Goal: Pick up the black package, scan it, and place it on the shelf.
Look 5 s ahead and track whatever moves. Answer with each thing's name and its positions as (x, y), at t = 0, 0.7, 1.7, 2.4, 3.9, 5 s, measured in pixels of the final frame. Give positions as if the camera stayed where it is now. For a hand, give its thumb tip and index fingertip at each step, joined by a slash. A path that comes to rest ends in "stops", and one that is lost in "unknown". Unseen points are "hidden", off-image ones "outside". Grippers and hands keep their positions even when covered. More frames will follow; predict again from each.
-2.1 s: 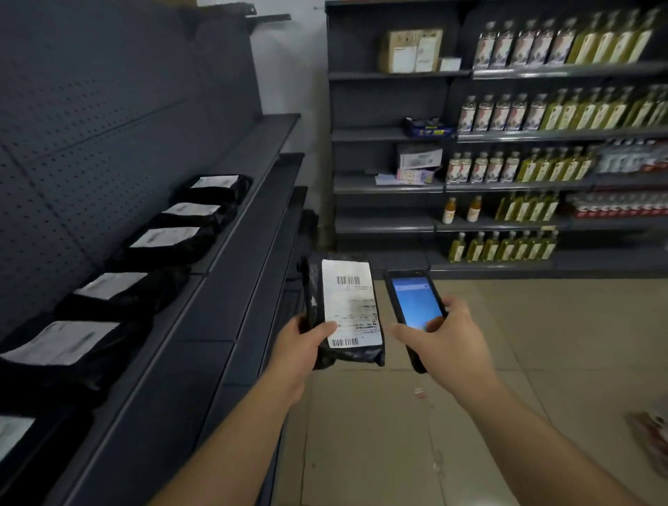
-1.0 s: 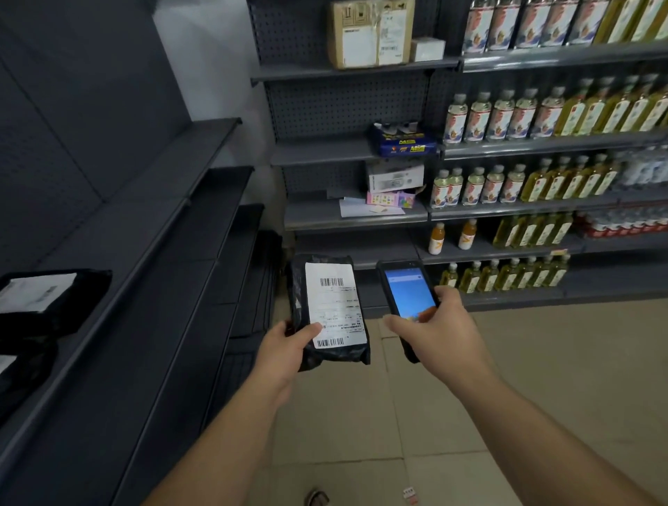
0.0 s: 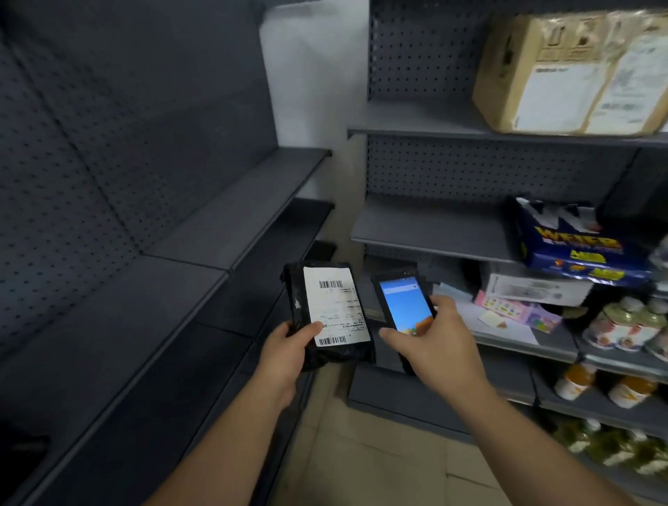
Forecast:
handheld scanner phone: (406, 309) (202, 278) (119, 272) (64, 330) hidden hidden
small black package with white label: (330, 312) (145, 315) (68, 356) (48, 358) hidden hidden
left hand: (321, 326)/(317, 322) (137, 331)/(136, 332) (50, 361)/(2, 390) (21, 391)/outside unknown
right hand: (384, 330)/(421, 305) (186, 304)/(216, 271) (112, 293)/(127, 262) (63, 357)/(63, 325) unknown

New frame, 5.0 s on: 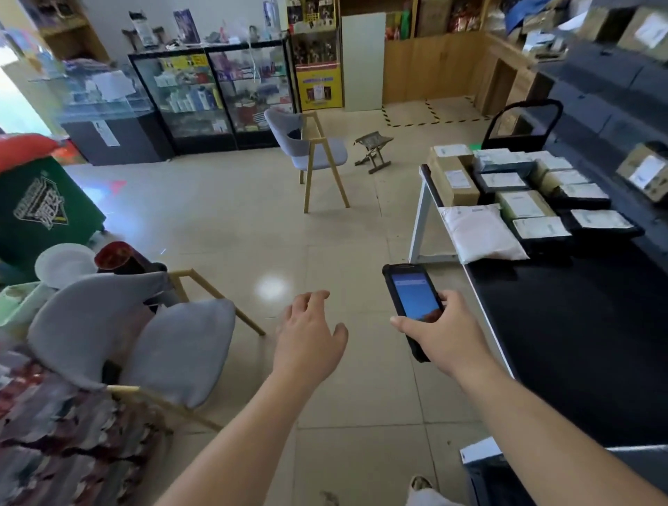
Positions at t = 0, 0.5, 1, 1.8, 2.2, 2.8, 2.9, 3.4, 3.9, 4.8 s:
handheld scanner phone: (416, 300) (408, 184) (411, 145) (526, 160) (577, 201) (584, 237) (584, 240) (578, 248) (571, 253) (603, 212)
flat black package with white label: (543, 233) (543, 233) (543, 233) (543, 233) (543, 233) (543, 233) (543, 233) (547, 237) (547, 241) (576, 196)
left hand: (340, 322)/(325, 289) (363, 200)/(348, 182) (375, 152)/(365, 138) (487, 154)/(493, 146) (526, 185)/(532, 179) (537, 217)/(541, 214) (538, 220)/(541, 216) (547, 237)/(542, 229) (554, 246)/(534, 235) (572, 198)/(575, 206)
right hand: (392, 317)/(430, 295) (393, 192)/(419, 180) (397, 151)/(422, 144) (507, 161)/(534, 165) (557, 193)/(584, 212) (568, 225)/(594, 251) (567, 228)/(593, 254) (562, 236)/(587, 261) (556, 239)/(580, 268) (581, 203)/(611, 225)

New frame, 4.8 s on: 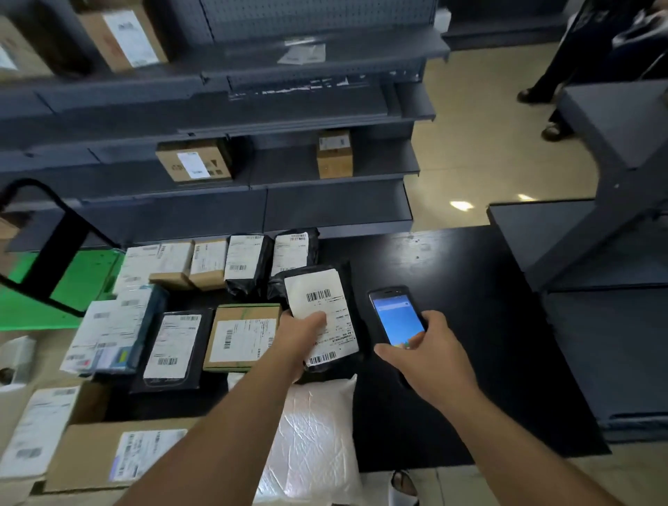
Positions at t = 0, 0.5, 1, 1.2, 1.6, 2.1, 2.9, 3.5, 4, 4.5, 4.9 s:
handheld scanner phone: (398, 321) (427, 332) (399, 335) (383, 333) (356, 329) (438, 293) outside hidden hidden hidden hidden
flat black package with white label: (322, 316) (324, 292) (307, 276) (296, 272) (281, 269) (336, 256) outside outside outside outside hidden
left hand: (326, 325)/(321, 313) (330, 307)/(300, 288) (316, 292)/(288, 274) (304, 285)/(276, 269) (291, 279)/(262, 264) (339, 265)/(317, 243) outside outside outside unknown
right hand: (380, 345)/(416, 320) (414, 378)/(442, 331) (384, 391)/(420, 333) (369, 389)/(405, 332) (339, 383)/(380, 325) (403, 322)/(464, 283) outside unknown

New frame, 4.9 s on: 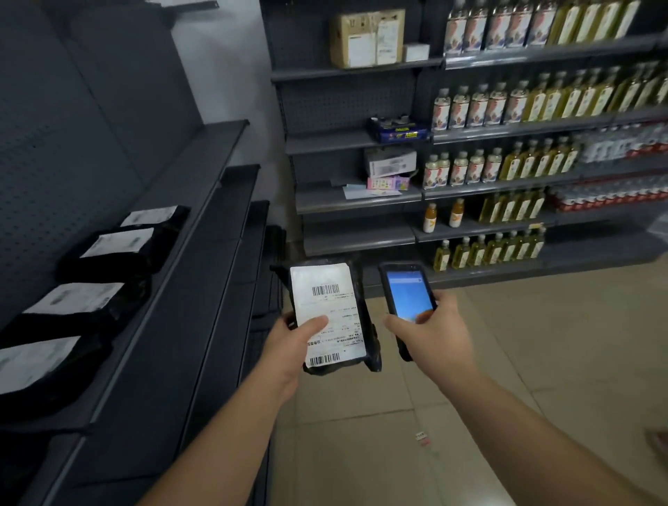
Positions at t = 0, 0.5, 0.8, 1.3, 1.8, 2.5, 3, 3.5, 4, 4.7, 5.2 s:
handheld scanner phone: (409, 299) (371, 210) (361, 181) (340, 148) (278, 141) (189, 146) (172, 148) (170, 153) (153, 161) (180, 275) (167, 495)
flat black package with white label: (330, 315) (320, 232) (315, 198) (304, 163) (249, 152) (176, 164) (171, 175) (175, 162) (175, 162) hidden hidden
left hand: (325, 320)/(313, 313) (316, 229)/(304, 229) (312, 195)/(304, 197) (301, 162)/(297, 166) (244, 154)/(245, 158) (168, 173)/(172, 179) (157, 186)/(160, 197) (152, 173)/(146, 179) (152, 180)/(131, 190) (208, 319)/(194, 355) outside
right hand: (392, 315)/(428, 294) (355, 214)/(389, 203) (347, 184)/(377, 176) (331, 152)/(350, 149) (271, 144)/(284, 139) (188, 153)/(192, 147) (174, 156)/(174, 148) (174, 159)/(169, 154) (164, 167)/(151, 163) (210, 277)/(169, 279) (217, 461)/outside

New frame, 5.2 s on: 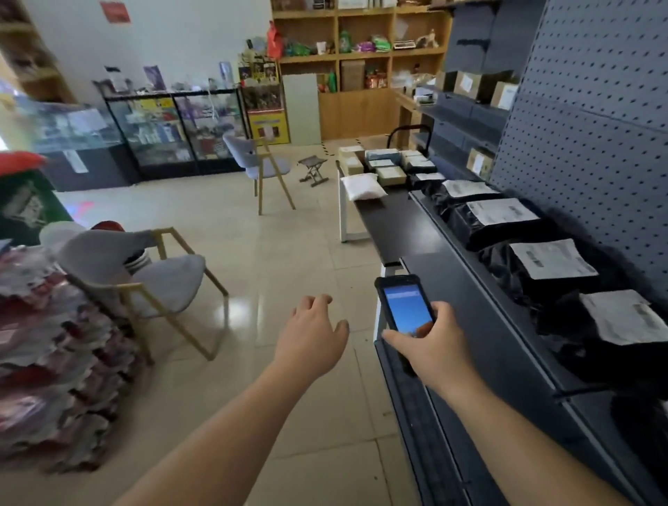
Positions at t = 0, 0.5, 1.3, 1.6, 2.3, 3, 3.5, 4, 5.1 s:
handheld scanner phone: (406, 311) (327, 263) (293, 186) (298, 165) (297, 139) (364, 138) (399, 152) (414, 160) (424, 186)
left hand: (344, 316)/(329, 293) (288, 272)/(272, 257) (267, 195)/(258, 188) (274, 174)/(264, 169) (278, 148)/(274, 145) (347, 144)/(348, 140) (382, 154)/(386, 153) (403, 163)/(407, 164) (426, 183)/(422, 178)
right hand: (384, 328)/(423, 307) (316, 274)/(341, 255) (285, 194)/(301, 186) (291, 171)/(304, 164) (291, 144)/(305, 140) (354, 139)/(372, 140) (389, 151)/(405, 157) (405, 159)/(415, 164) (417, 182)/(427, 191)

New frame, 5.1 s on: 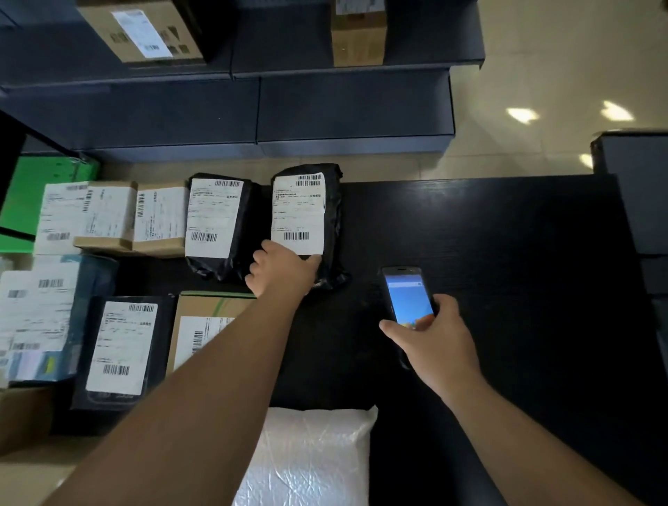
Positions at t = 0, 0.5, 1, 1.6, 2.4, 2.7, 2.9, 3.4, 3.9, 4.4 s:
handheld scanner phone: (408, 303) (425, 312) (463, 351) outside hidden hidden hidden hidden hidden hidden
thick black package with white label: (304, 221) (335, 248) (347, 291) (375, 319) (331, 368) (299, 366) (293, 377) (407, 380) outside hidden
left hand: (318, 256)/(268, 250) (350, 285)/(296, 267) (342, 335)/(309, 315) (378, 421)/(324, 362) outside/(239, 466) outside/(212, 460) outside/(214, 448) outside/(297, 426) outside unknown
right hand: (386, 322)/(426, 300) (400, 334)/(443, 310) (433, 379)/(482, 350) outside/(615, 500) unknown

